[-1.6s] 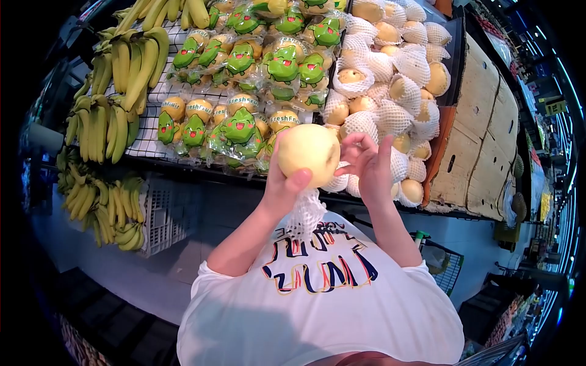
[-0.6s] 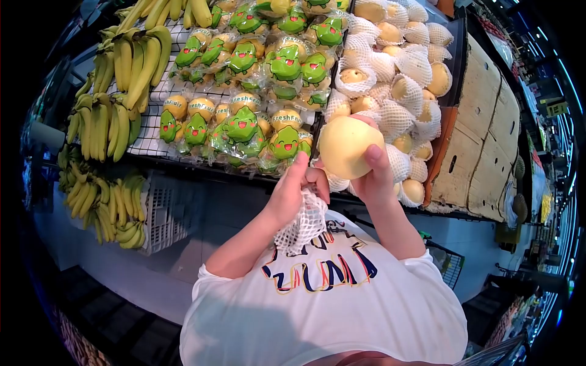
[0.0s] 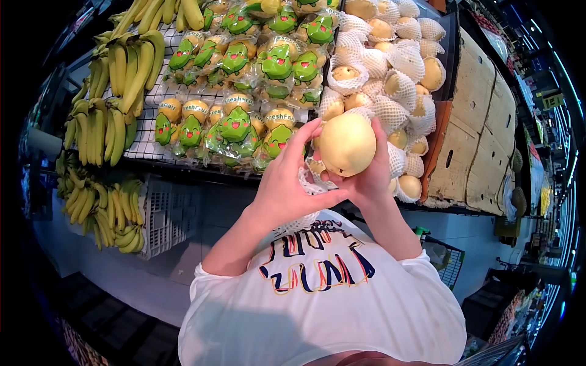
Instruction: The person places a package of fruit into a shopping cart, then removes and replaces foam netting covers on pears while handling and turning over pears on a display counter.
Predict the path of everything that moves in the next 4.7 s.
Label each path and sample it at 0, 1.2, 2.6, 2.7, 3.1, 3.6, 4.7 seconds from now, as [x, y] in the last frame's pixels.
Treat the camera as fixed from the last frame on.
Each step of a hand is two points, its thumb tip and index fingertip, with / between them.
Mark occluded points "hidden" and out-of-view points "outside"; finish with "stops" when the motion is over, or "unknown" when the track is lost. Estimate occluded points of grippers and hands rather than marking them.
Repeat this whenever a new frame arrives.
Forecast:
yellow pear: [347, 144] [317, 168] [307, 160] [308, 158] [316, 155] [362, 153] [374, 161]
white foam net sleeve: [307, 197] hidden [295, 217] [296, 215] [298, 209] [301, 163] [338, 142]
left hand: [342, 196]/[315, 120] [341, 206]/[305, 134] [268, 156]/[317, 145] [268, 150]/[320, 146] [301, 149]/[312, 133] [274, 127]/[276, 118] [339, 174]/[315, 135]
right hand: [378, 119]/[329, 122] [357, 171]/[354, 137] [334, 171]/[323, 130] [334, 166]/[324, 130] [335, 159]/[320, 137] [379, 172]/[348, 128] [380, 182]/[369, 137]

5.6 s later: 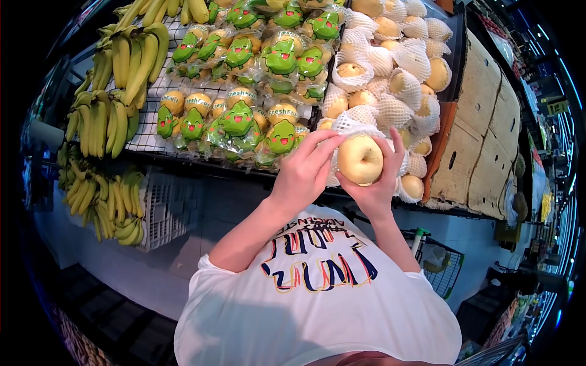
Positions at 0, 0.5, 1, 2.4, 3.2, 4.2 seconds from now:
yellow pear: [360, 159] [360, 159] [350, 168] [466, 110] [440, 84] hidden
white foam net sleeve: [348, 133] [356, 150] [345, 156] [468, 106] [438, 81] hidden
left hand: [328, 157]/[341, 141] [351, 200]/[368, 192] [307, 160]/[349, 153] [347, 183]/[345, 142] [345, 179]/[348, 155] [340, 188]/[341, 168]
right hand: [340, 172]/[378, 138] [343, 174]/[376, 144] [329, 179]/[367, 153] [459, 111]/[470, 101] [426, 91]/[440, 66] [405, 67]/[420, 54]

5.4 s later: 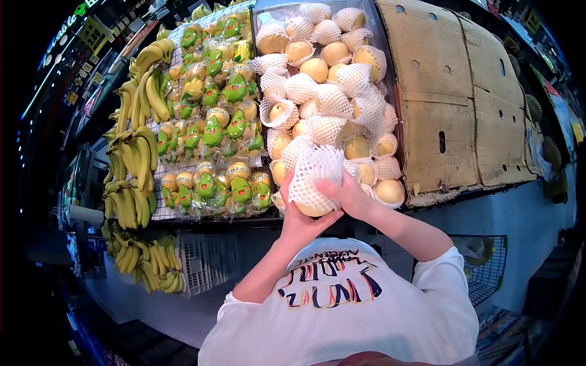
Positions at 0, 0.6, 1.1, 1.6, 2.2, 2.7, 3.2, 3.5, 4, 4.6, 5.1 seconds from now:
pear in white foam net: [316, 181] [333, 190] [331, 196] [328, 193] [319, 198] [324, 201] [333, 184] [336, 55] [308, 68] [317, 65] [320, 60]
left hand: [341, 212]/[294, 167] [336, 225]/[302, 171] [303, 195]/[312, 192] [304, 194]/[310, 186] [308, 194]/[308, 184] [300, 186]/[307, 187] [307, 180]/[318, 185] [297, 204]/[279, 190] [300, 213]/[276, 191] [302, 214]/[287, 189] [303, 213]/[288, 187]
right hand: [319, 182]/[313, 164] [325, 227]/[324, 188] [325, 214]/[334, 173] [321, 219]/[334, 172] [346, 203]/[335, 175] [344, 190]/[339, 181] [329, 209]/[342, 162] [328, 70]/[348, 46] [316, 78]/[315, 47] [317, 79]/[316, 53] [316, 63]/[324, 42]

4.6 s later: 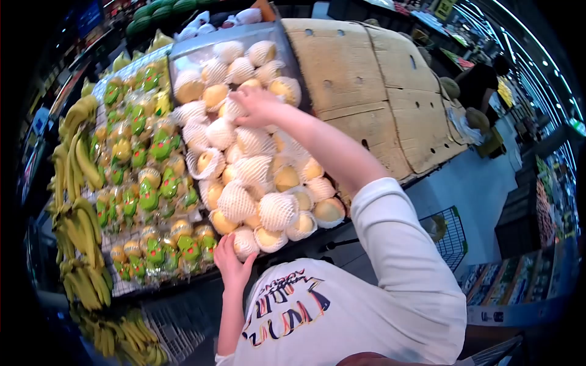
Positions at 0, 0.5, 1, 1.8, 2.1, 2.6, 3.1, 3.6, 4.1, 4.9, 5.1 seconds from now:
pear in white foam net: [262, 52] [262, 52] [262, 52] [262, 52] [262, 52] [262, 52] [261, 53] [259, 54] [257, 36] [334, 139] [333, 151]
left hand: [254, 255]/[232, 236] [255, 254]/[233, 234] [254, 251]/[234, 231] [255, 251]/[230, 231] [256, 222]/[240, 200] [279, 115]/[253, 88] [282, 125]/[270, 100] [282, 124]/[271, 98] [284, 125]/[272, 100] [322, 139]/[304, 116] [377, 196]/[378, 173]
right hand: [237, 122]/[233, 95] [235, 106]/[239, 83] [237, 113]/[243, 85] [234, 118]/[235, 93] [234, 123]/[236, 100] [253, 94]/[251, 94] [262, 60]/[260, 45] [258, 67]/[258, 45] [256, 40]/[267, 20] [389, 127]/[356, 123] [395, 141]/[357, 135]

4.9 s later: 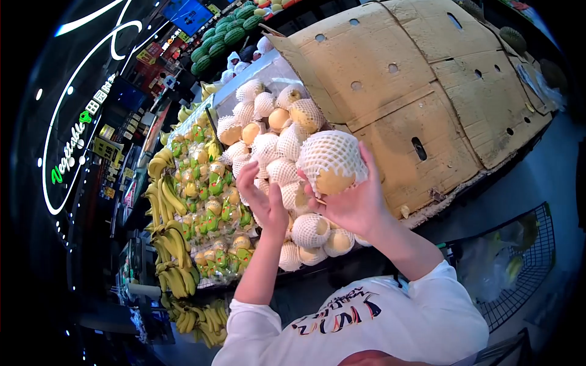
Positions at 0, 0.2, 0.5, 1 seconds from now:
pear in white foam net: [331, 163] [325, 179] [302, 209] [320, 199]
left hand: [274, 183]/[255, 167] [323, 241]/[306, 220] [316, 238]/[281, 207] [323, 234]/[273, 204]
right hand: [363, 143]/[314, 154] [352, 168]/[315, 168] [283, 256]/[309, 185] [311, 229]/[317, 179]

